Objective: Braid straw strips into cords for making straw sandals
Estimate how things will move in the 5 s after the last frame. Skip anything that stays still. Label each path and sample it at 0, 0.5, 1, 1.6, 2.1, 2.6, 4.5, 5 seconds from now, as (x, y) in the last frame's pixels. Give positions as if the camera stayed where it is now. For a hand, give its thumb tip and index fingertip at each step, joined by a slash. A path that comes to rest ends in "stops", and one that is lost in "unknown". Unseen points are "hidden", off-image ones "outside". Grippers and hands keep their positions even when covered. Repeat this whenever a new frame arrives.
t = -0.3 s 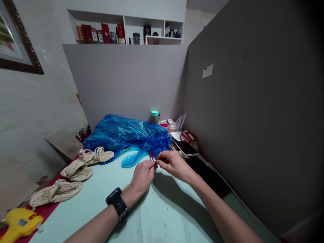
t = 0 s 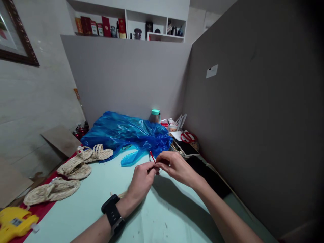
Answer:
bunch of pale straw strips: (122, 195) (158, 170) (149, 161) hidden hidden hidden (148, 171) (149, 172)
red cord: (153, 158) (152, 159) (148, 156) (145, 158) (146, 161) (144, 160) (150, 160) (150, 161)
left hand: (157, 168)/(161, 174) (160, 171)/(157, 179) (150, 160)/(152, 168) (148, 164)/(150, 172) (146, 170)/(145, 174) (142, 168)/(141, 171) unknown
right hand: (158, 164)/(156, 167) (156, 160)/(156, 163) (153, 162)/(154, 170) (147, 171)/(148, 179) (148, 180)/(148, 185) (137, 162)/(144, 164) (148, 170)/(155, 181) unknown

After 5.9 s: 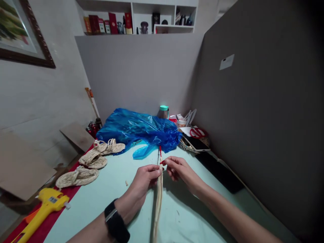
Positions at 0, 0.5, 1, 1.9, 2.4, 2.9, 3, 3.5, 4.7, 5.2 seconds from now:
bunch of pale straw strips: (159, 199) (165, 197) (166, 198) (166, 198) (167, 191) (167, 194) (167, 197) (167, 199) (168, 205) (170, 203)
left hand: (166, 172)/(165, 172) (162, 175)/(160, 168) (163, 175)/(161, 176) (165, 179)/(161, 180) (166, 174)/(163, 176) (168, 177)/(165, 178) (168, 179)/(165, 178) (160, 176)/(158, 175) (170, 181)/(168, 179) (170, 183)/(168, 179)
right hand: (164, 159)/(164, 165) (159, 177)/(161, 186) (161, 180)/(165, 185) (163, 183)/(166, 184) (160, 181)/(166, 185) (163, 177)/(161, 181) (162, 179)/(164, 183) (167, 181)/(171, 189) (169, 184)/(170, 188) (170, 186)/(170, 186)

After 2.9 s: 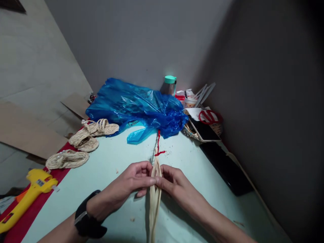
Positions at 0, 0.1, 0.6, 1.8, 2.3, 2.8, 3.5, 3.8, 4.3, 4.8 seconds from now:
bunch of pale straw strips: (154, 200) (155, 202) (154, 205) (156, 206) (159, 203) (161, 206) (162, 195) (156, 202) (161, 200) (149, 189)
left hand: (159, 180)/(156, 178) (159, 182)/(156, 179) (149, 177)/(147, 175) (162, 182)/(160, 178) (161, 183)/(161, 177) (163, 185)/(163, 176) (161, 183)/(161, 182) (161, 184)/(161, 184) (162, 178)/(163, 180) (158, 175)/(162, 180)
right hand: (153, 177)/(151, 179) (153, 178)/(155, 181) (157, 184)/(163, 189) (161, 182)/(162, 186) (162, 182)/(163, 182) (163, 185)/(164, 185) (175, 177)/(176, 181) (178, 189)/(169, 182) (158, 208)/(155, 199) (149, 210)/(147, 199)

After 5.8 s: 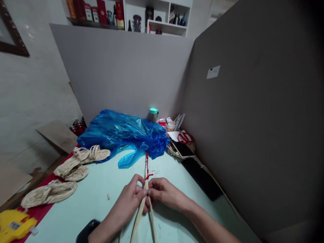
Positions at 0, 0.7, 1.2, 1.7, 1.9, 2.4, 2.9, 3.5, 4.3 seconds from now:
bunch of pale straw strips: (142, 208) (152, 209) (156, 200) (155, 206) (159, 210) (153, 211) (147, 188) (144, 213) (147, 186)
left hand: (150, 187)/(146, 185) (148, 183)/(146, 195) (157, 199)/(153, 214) (154, 180)/(153, 186) (152, 183)/(152, 194) (150, 186)/(145, 193) (149, 183)/(146, 191) (150, 187)/(150, 195) (155, 197)/(154, 213)
right hand: (146, 191)/(149, 196) (150, 181)/(151, 193) (149, 183)/(148, 194) (149, 183)/(147, 198) (150, 186)/(151, 199) (152, 186)/(155, 199) (149, 200)/(146, 203) (147, 183)/(153, 193) (147, 184)/(144, 194)

